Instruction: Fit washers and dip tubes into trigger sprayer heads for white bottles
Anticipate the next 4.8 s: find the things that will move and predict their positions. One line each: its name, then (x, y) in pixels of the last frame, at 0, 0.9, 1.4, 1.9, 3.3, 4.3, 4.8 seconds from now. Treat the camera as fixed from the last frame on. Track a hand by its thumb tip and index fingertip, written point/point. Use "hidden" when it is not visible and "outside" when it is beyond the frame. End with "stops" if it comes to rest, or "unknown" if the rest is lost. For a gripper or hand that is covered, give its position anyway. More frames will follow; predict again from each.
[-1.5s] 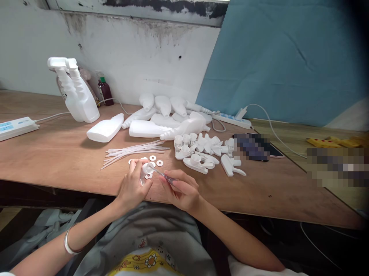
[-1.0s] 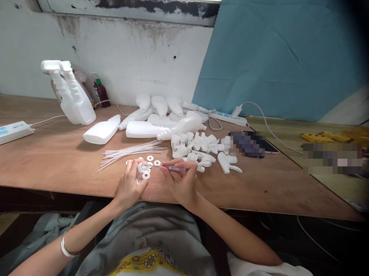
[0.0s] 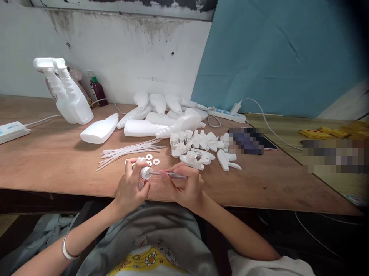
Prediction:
small clear-handled screwdriver: (168, 175) (163, 173) (163, 174) (163, 176) (163, 178) (165, 184) (165, 181)
left hand: (145, 180)/(148, 167) (144, 176)/(146, 166) (142, 174)/(143, 166) (142, 170)/(142, 166) (146, 173)/(141, 165) (148, 177)/(146, 171) (148, 178)/(145, 171)
right hand: (163, 174)/(173, 175) (156, 175)/(166, 178) (159, 178)/(170, 181) (157, 180)/(168, 188) (158, 183)/(168, 193) (160, 187)/(172, 204) (159, 184)/(171, 198)

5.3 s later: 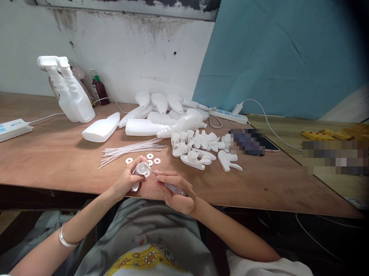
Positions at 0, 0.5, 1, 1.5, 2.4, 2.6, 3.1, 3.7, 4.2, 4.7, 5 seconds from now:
white trigger sprayer head: (141, 171) (141, 171) (141, 170) (145, 164) (145, 147) (145, 145) (145, 137) (147, 139) (155, 145) (146, 138) (146, 138)
small clear-handled screwdriver: (167, 182) (167, 183) (167, 184) (172, 156) (167, 142) (169, 140) (174, 158) (175, 175) (175, 174) (170, 163) (183, 134)
left hand: (149, 177)/(145, 169) (149, 179)/(145, 169) (146, 181)/(145, 169) (145, 173)/(151, 165) (143, 154)/(149, 151) (144, 154)/(150, 149) (150, 143)/(150, 137) (155, 144)/(154, 140) (155, 148)/(159, 151) (155, 145)/(152, 142) (153, 145)/(150, 141)

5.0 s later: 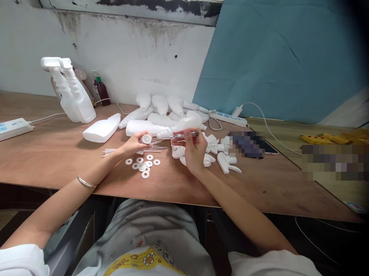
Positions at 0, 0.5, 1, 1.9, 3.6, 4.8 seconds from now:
white trigger sprayer head: (146, 139) (148, 144) (148, 145) (148, 145) (136, 129) (188, 123)
small clear-handled screwdriver: (183, 136) (173, 145) (170, 147) (172, 143) (160, 167) (162, 184)
left hand: (153, 146)/(150, 142) (154, 151)/(152, 146) (151, 152)/(152, 147) (152, 151)/(152, 147) (145, 132)/(143, 131) (198, 128)/(192, 125)
right hand: (188, 129)/(183, 133) (168, 145)/(172, 143) (166, 148)/(169, 147) (168, 139)/(174, 144) (161, 146)/(150, 150) (151, 162)/(155, 179)

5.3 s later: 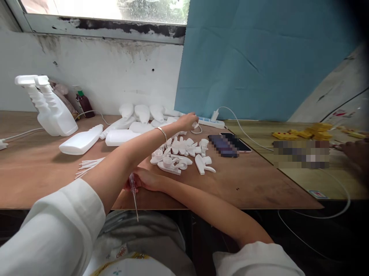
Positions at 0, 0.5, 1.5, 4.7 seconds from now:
small clear-handled screwdriver: (134, 193) (134, 197) (139, 180) (128, 164)
white plastic bottle: (81, 140) (81, 140) (84, 138) (87, 129)
white plastic bottle: (61, 116) (61, 116) (61, 116) (59, 106)
white trigger sprayer head: (42, 81) (42, 81) (42, 81) (62, 76)
left hand: (193, 129)/(197, 123) (187, 137)/(197, 134) (89, 149)/(77, 139) (65, 121)/(49, 113)
right hand: (124, 166)/(124, 182) (123, 165)/(123, 180) (122, 166)/(124, 174) (131, 168)/(129, 160)

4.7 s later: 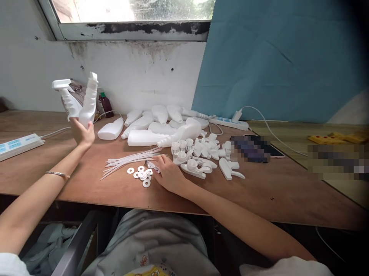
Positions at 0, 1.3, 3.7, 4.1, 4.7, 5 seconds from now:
white plastic bottle: (88, 107) (124, 133) (89, 116) (135, 122) (145, 125) (144, 125)
white trigger sprayer head: (93, 80) (176, 151) (155, 194) (154, 195) (156, 192) (158, 181)
left hand: (93, 121)/(80, 114) (115, 134)/(111, 116) (83, 120)/(86, 121) (120, 119)/(122, 121) (133, 119)/(130, 119) (133, 119)/(131, 116)
right hand: (155, 169)/(152, 161) (164, 149)/(167, 146) (148, 192)/(150, 178) (147, 193)/(147, 180) (147, 192)/(146, 179) (150, 183)/(151, 167)

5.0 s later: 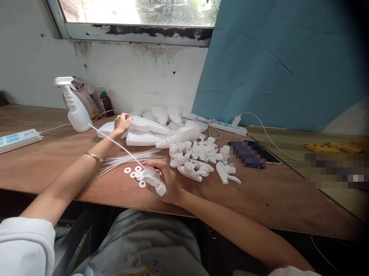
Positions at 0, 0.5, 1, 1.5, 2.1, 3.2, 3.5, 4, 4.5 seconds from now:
white trigger sprayer head: (153, 180) (165, 160) (155, 162) (148, 169) (146, 174) (152, 163) (153, 163) (156, 161) (156, 162)
thin white dip tube: (116, 143) (101, 150) (115, 119) (148, 111) (148, 116) (110, 117) (97, 123) (96, 141) (93, 153)
left hand: (133, 119)/(132, 116) (144, 165)/(152, 157) (146, 151)/(146, 152) (149, 158)/(148, 157) (149, 162)/(148, 161) (143, 150)/(136, 147) (144, 149)/(135, 150) (142, 169)/(140, 170) (146, 168)/(146, 159)
right hand: (146, 183)/(148, 167) (153, 162)/(155, 154) (152, 163)/(150, 157) (150, 165)/(151, 160) (144, 171)/(144, 166) (150, 163)/(156, 158) (159, 156)/(157, 153) (151, 163)/(154, 156) (150, 165)/(154, 157)

